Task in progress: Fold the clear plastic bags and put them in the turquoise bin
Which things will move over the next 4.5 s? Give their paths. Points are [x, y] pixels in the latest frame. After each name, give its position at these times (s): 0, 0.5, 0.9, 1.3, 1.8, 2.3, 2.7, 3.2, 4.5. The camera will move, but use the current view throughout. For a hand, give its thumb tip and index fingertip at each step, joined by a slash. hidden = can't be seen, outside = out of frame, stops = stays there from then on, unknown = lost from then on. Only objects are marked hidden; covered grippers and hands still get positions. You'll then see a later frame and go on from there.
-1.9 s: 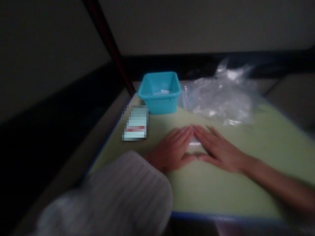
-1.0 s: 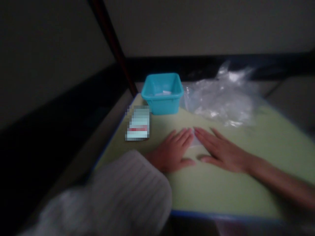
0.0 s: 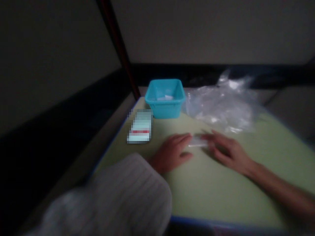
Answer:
small folded clear plastic bag: [198, 141] [201, 142] [201, 144] [200, 146] [202, 146] [202, 146] [202, 146] [199, 143] [202, 140]
turquoise plastic bin: [165, 98] [165, 98] [165, 98] [165, 98] [165, 98] [165, 98] [165, 98] [165, 98] [162, 90]
left hand: [192, 155]/[193, 140] [192, 142]/[189, 151] [190, 139]/[191, 148] [188, 139]/[188, 147] [186, 135]/[187, 140] [188, 138]/[189, 144] [188, 140]/[188, 149] [186, 137]/[187, 143] [159, 107]/[156, 108]
right hand: [211, 148]/[206, 149] [205, 138]/[209, 126] [204, 141]/[208, 129] [202, 142]/[207, 131] [204, 142]/[208, 129] [204, 143]/[208, 130] [204, 143]/[208, 131] [204, 145]/[200, 137] [207, 141]/[203, 134]

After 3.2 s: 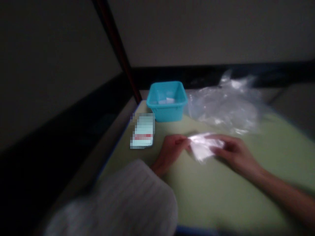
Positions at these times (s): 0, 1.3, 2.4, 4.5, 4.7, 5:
small folded clear plastic bag: [204, 146] [207, 143] [226, 128] [216, 141] stops
turquoise plastic bin: [167, 101] [163, 92] [239, 143] [243, 152] stops
left hand: [190, 140]/[191, 146] [161, 111]/[158, 112] [207, 147]/[211, 146] [208, 151]/[211, 153] stops
right hand: [209, 148]/[205, 140] [212, 144]/[207, 137] [243, 119]/[228, 103] [241, 144]/[235, 148] unknown

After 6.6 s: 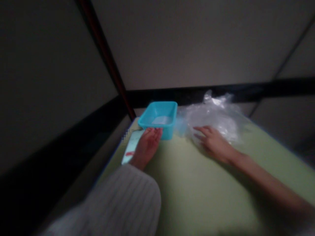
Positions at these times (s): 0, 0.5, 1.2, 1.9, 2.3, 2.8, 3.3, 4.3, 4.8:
large clear plastic bag: hidden [212, 127] [219, 164] [197, 171] [190, 173] [189, 171] [184, 172] [188, 168] [186, 162]
left hand: [155, 130]/[152, 130] [164, 140]/[166, 138] [176, 150]/[188, 153] [183, 164]/[179, 138] [173, 145]/[178, 140] [170, 143]/[174, 139] [169, 142]/[172, 140] [159, 139]/[164, 142] [155, 137]/[162, 135]
right hand: [204, 143]/[194, 138] [211, 135]/[201, 119] [235, 122]/[213, 123] [213, 152]/[204, 128] [212, 144]/[204, 132] [214, 150]/[205, 133] [197, 166]/[190, 149] [219, 151]/[226, 146] [232, 150]/[221, 158]

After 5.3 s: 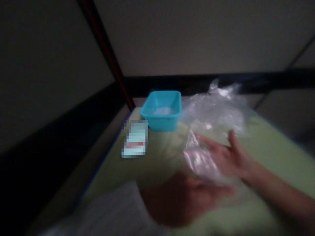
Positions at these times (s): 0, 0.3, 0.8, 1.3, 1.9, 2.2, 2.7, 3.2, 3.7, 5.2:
large clear plastic bag: [204, 167] [199, 174] [213, 187] [212, 183] [212, 186] [214, 182] [212, 183] [211, 184] [210, 182] [213, 186]
right hand: [227, 129]/[192, 138] [215, 130]/[203, 127] [211, 160]/[205, 144] [215, 145]/[208, 137] [210, 171]/[214, 178] [226, 152]/[231, 157] [284, 235]/outside [202, 159]/[193, 152] [199, 150]/[194, 139] [211, 161]/[202, 153]

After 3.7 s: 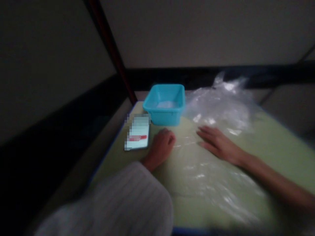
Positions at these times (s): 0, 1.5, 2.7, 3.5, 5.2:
large clear plastic bag: [212, 176] [214, 179] [215, 172] [215, 164] [207, 160]
left hand: [172, 139]/[173, 143] [165, 146]/[174, 144] [185, 151]/[189, 143] [181, 146]/[183, 139] [194, 172]/[200, 161]
right hand: [201, 145]/[196, 134] [213, 155]/[204, 148] [213, 149]/[202, 136] [220, 140]/[210, 130] [239, 184]/[233, 188]

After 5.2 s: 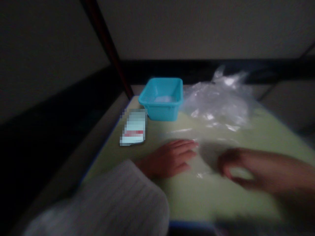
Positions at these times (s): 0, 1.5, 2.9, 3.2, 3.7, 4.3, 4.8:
large clear plastic bag: [204, 155] [203, 151] [205, 170] [204, 169] [203, 174] [199, 172] [200, 174]
left hand: [191, 167]/[197, 156] [201, 200]/[211, 175] [217, 235]/[227, 200] [218, 223]/[222, 201] [178, 143]/[182, 134] [169, 134]/[173, 128] [180, 140]/[183, 139]
right hand: [235, 179]/[229, 183] [207, 150]/[206, 148] [204, 144]/[195, 139] [203, 155]/[189, 149] [220, 131]/[211, 129] [213, 135]/[204, 127] [210, 155]/[208, 161]

